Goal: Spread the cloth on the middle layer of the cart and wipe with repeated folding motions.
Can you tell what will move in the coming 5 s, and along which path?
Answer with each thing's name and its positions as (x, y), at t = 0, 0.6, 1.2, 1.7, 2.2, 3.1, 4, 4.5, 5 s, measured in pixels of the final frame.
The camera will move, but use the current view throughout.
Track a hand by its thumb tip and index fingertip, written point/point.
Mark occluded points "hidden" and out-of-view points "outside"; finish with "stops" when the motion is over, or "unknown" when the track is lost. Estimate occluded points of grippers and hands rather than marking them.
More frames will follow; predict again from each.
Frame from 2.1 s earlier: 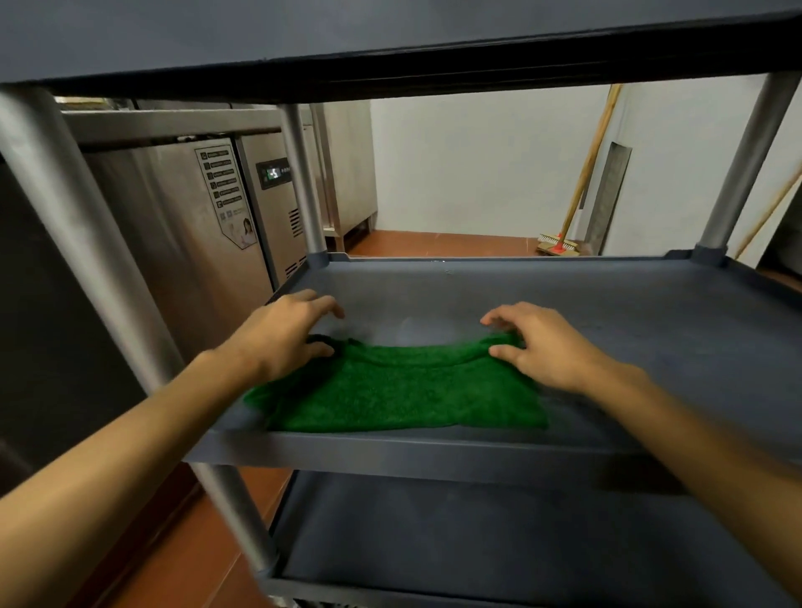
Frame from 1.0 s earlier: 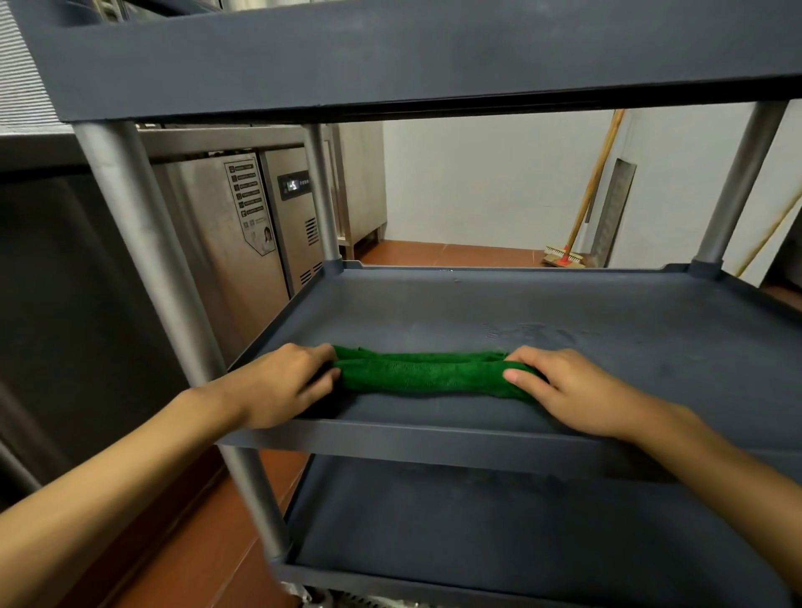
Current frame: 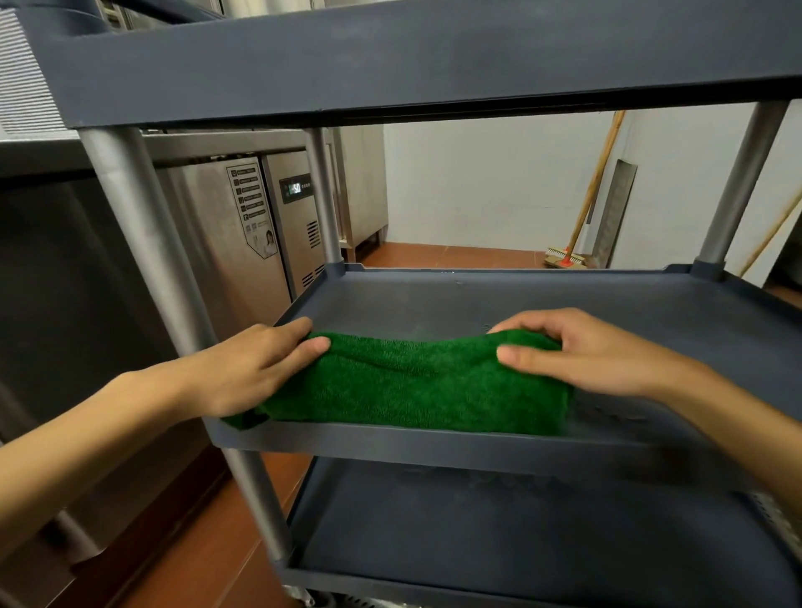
green cloth: (407, 384) (433, 288) (491, 274) (490, 289) (492, 304) (505, 345) (515, 403) (478, 375) (420, 300)
left hand: (331, 346)/(307, 363) (355, 264)/(356, 256) (435, 279)/(438, 272) (439, 301)/(449, 302) (435, 317)/(440, 323) (427, 347)/(432, 351) (427, 386)/(416, 409) (386, 341)/(388, 359) (338, 256)/(343, 263)
right hand: (497, 355)/(482, 338) (505, 251)/(500, 242) (546, 280)/(538, 270) (556, 300)/(545, 291) (563, 312)/(555, 309) (589, 351)/(583, 347) (618, 401)/(648, 423) (590, 329)/(590, 348) (512, 253)/(508, 263)

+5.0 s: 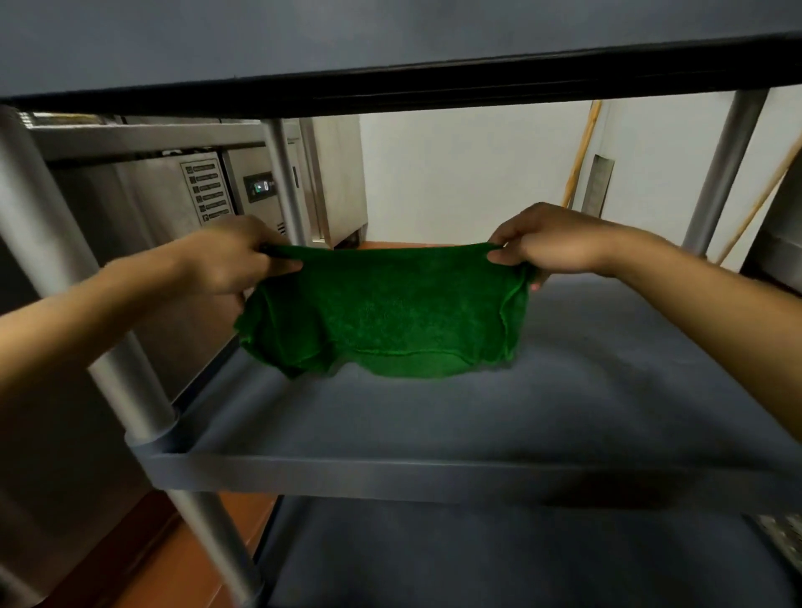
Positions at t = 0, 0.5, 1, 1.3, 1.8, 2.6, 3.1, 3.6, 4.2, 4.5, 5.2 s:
green cloth: (391, 308) (379, 227) (381, 305) (375, 319) (360, 347) (325, 402) (318, 409) (329, 401) (332, 425) (364, 427) (484, 409)
left hand: (295, 261)/(302, 268) (308, 202)/(319, 193) (317, 312)/(328, 312) (303, 325)/(313, 327) (283, 355)/(290, 358) (223, 429)/(238, 425) (224, 456)/(228, 431) (232, 434)/(225, 424) (241, 463)/(231, 465) (291, 480)/(282, 476) (470, 474)/(449, 465)
right hand: (490, 253)/(487, 265) (458, 196)/(453, 192) (438, 312)/(431, 305) (439, 324)/(432, 315) (432, 353)/(423, 342) (418, 399)/(407, 385) (416, 408)/(403, 394) (416, 403)/(406, 385) (440, 412)/(423, 397) (482, 404)/(459, 392) (626, 396)/(600, 380)

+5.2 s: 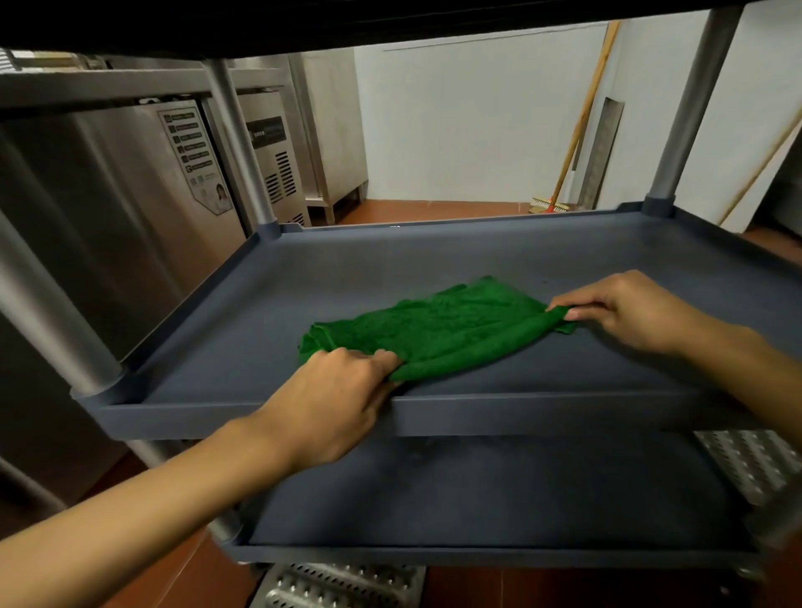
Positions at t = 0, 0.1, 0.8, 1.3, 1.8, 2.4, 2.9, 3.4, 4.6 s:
green cloth: (432, 332) (457, 329) (479, 285) (369, 251) (309, 174) (317, 249) (313, 270) (305, 300) (290, 322)
left hand: (400, 378)/(393, 377) (428, 376)/(411, 377) (386, 269)/(372, 287) (284, 190)/(283, 204) (234, 157)/(237, 158) (246, 261)/(260, 260) (235, 290)/(252, 283) (206, 325)/(227, 322) (197, 362)/(207, 353)
right hand: (572, 322)/(550, 309) (593, 320)/(573, 308) (600, 236)/(586, 247) (472, 172)/(463, 176) (384, 155)/(377, 157) (388, 256)/(374, 249) (386, 278)/(380, 269) (389, 307)/(382, 296) (392, 319)/(382, 308)

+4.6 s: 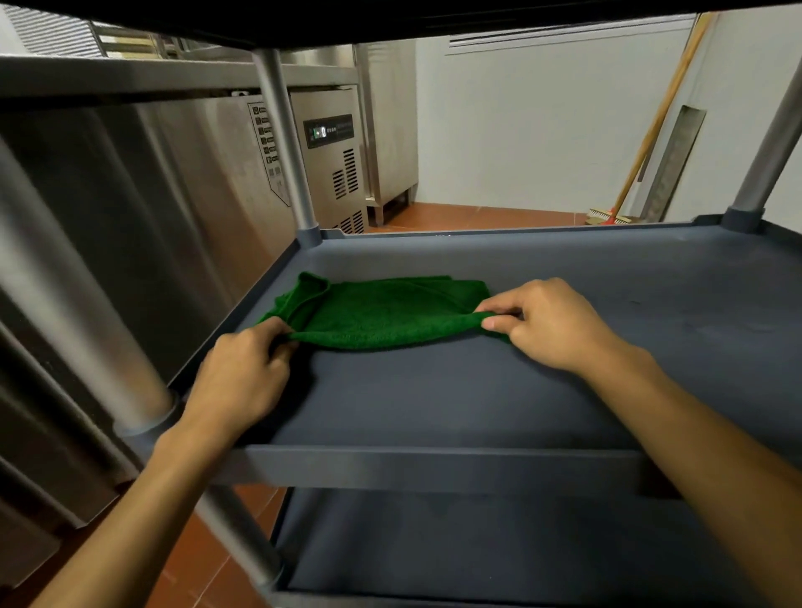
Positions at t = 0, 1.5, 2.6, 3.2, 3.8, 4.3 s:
green cloth: (382, 312) (404, 283) (428, 280) (537, 208) (605, 179) (593, 220)
left hand: (290, 344)/(299, 337) (326, 278)/(311, 301) (346, 283)/(349, 258) (463, 185)/(465, 172) (542, 189)/(544, 175) (542, 225)/(550, 220)
right hand: (487, 318)/(474, 305) (477, 294)/(469, 283) (546, 224)/(546, 253) (630, 147)/(627, 159) (672, 182)/(668, 178) (667, 235)/(651, 227)

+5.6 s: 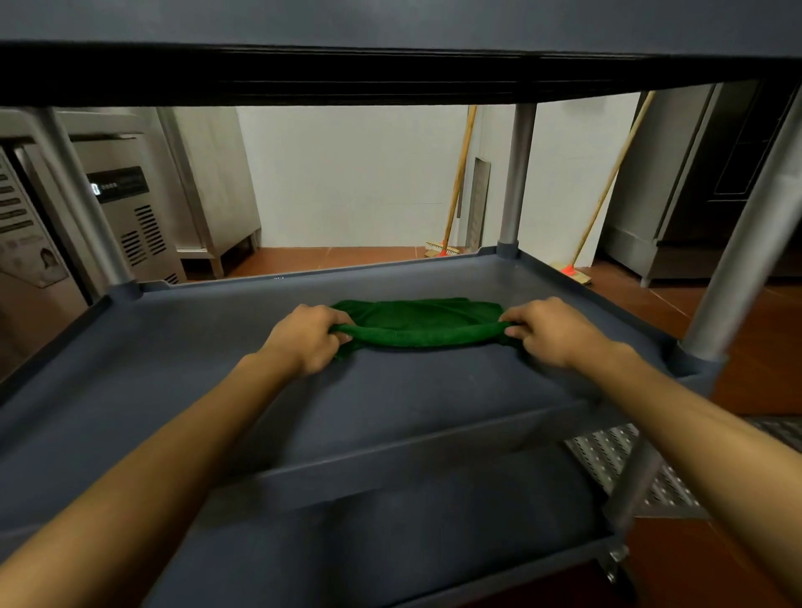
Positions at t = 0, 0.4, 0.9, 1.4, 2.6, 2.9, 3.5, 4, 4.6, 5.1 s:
green cloth: (420, 323) (422, 349) (419, 401) (419, 379) (407, 378) (411, 392) (391, 421) (325, 357) (227, 288) (419, 268)
left hand: (341, 334)/(354, 331) (335, 359)/(339, 366) (322, 400)/(302, 422) (300, 355)/(302, 370) (357, 402)/(358, 367) (345, 402)/(347, 395) (316, 436)/(339, 404) (251, 351)/(236, 333) (130, 252)/(141, 230) (333, 228)/(325, 236)
right hand: (511, 329)/(500, 318) (527, 349)/(514, 338) (554, 372)/(535, 366) (561, 325)/(539, 329) (457, 383)/(442, 352) (470, 396)/(450, 369) (475, 379)/(467, 384) (366, 246)/(372, 253) (301, 195)/(323, 196) (472, 192)/(468, 192)

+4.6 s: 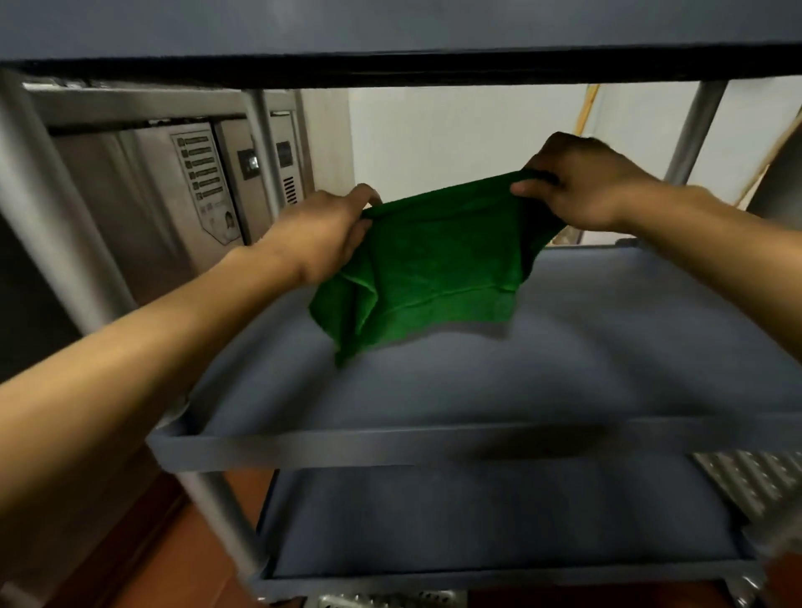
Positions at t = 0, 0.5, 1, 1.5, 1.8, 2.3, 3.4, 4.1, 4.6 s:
green cloth: (432, 259) (608, 256) (639, 218) (630, 262) (632, 263) (649, 283) (704, 350) (746, 398) (672, 369)
left hand: (369, 222)/(372, 203) (534, 211)/(518, 218) (600, 174)/(590, 176) (602, 280)/(609, 283) (603, 277)/(601, 278) (601, 304)/(605, 302) (624, 348)/(616, 352) (666, 358)/(633, 369) (604, 320)/(594, 321)
right hand: (516, 178)/(524, 179) (687, 181)/(675, 180) (718, 149)/(710, 150) (675, 276)/(672, 273) (683, 274)/(678, 270) (708, 294)/(703, 295) (763, 362)/(796, 370) outside (757, 317)/(753, 324)

